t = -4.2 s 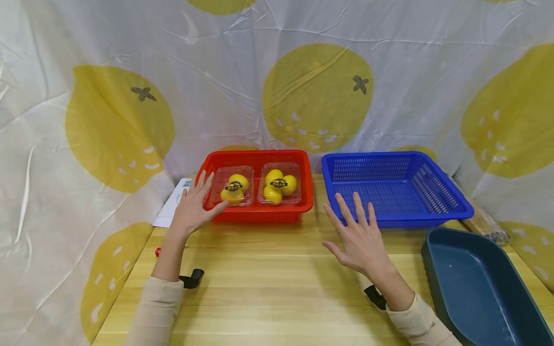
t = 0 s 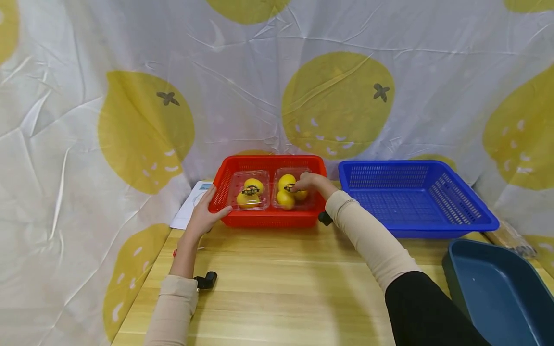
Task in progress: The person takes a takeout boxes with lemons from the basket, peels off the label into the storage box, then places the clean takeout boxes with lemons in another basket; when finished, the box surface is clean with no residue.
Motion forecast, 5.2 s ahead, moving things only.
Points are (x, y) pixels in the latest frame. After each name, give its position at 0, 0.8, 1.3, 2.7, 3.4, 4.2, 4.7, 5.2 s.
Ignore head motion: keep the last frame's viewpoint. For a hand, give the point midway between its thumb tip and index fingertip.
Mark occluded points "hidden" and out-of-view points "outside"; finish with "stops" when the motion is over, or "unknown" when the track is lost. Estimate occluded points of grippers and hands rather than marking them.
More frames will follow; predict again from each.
clear plastic box of three lemons: (293, 189) (291, 189) (288, 187) (290, 184) (289, 180) (301, 178) (313, 187) (325, 206)
black and gold sticker label: (291, 188) (290, 189) (286, 187) (284, 182) (285, 177) (298, 170) (311, 183) (325, 204)
right hand: (290, 188) (289, 185) (291, 185) (289, 182) (292, 175) (311, 171) (325, 189) (344, 211)

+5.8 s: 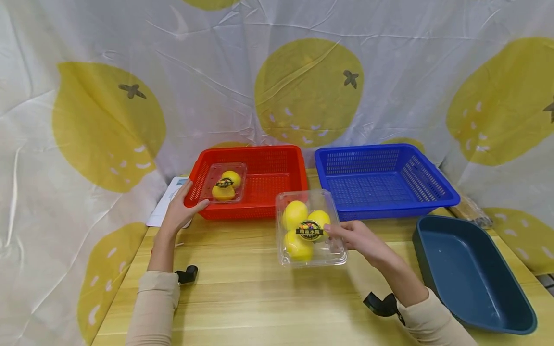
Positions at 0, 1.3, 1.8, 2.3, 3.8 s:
clear plastic box of three lemons: (310, 229) (320, 255) stops
black and gold sticker label: (309, 231) (319, 257) stops
left hand: (192, 190) (192, 190) (193, 189) (186, 189) (279, 237)
right hand: (320, 233) (328, 260) stops

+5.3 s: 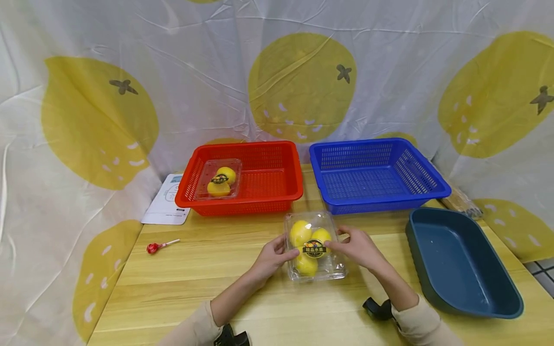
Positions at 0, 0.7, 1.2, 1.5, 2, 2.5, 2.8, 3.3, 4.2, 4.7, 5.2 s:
right hand: (325, 235) (307, 244) (307, 249) (307, 250) (307, 247) (308, 245) (309, 245) (309, 245) (313, 243) (314, 244) (317, 240)

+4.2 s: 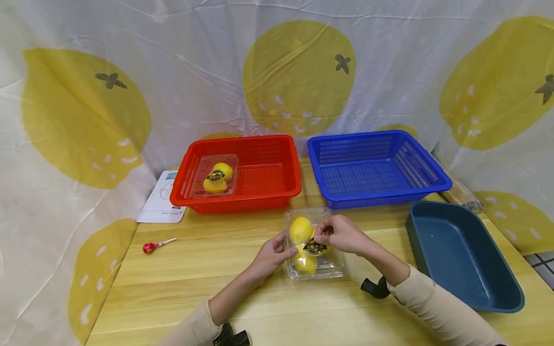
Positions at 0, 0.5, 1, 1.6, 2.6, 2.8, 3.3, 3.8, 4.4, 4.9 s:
black and gold sticker label: (315, 247) (316, 247) (317, 245) (318, 240) (419, 226) (435, 227) (433, 231) (430, 229) stops
right hand: (312, 241) (313, 242) (316, 238) (317, 235) (414, 220) (424, 217) (431, 226) (427, 229) stops

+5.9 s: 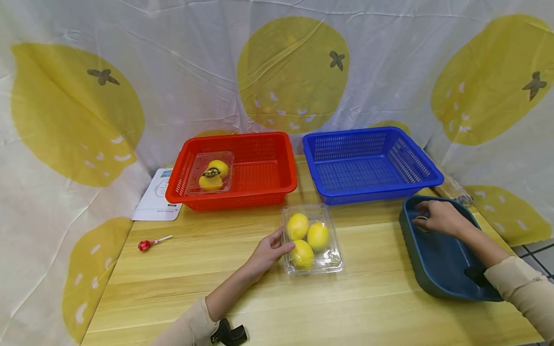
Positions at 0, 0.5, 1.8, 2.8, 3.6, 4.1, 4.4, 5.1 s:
right hand: (409, 216) (392, 210) (325, 228) (322, 236) stops

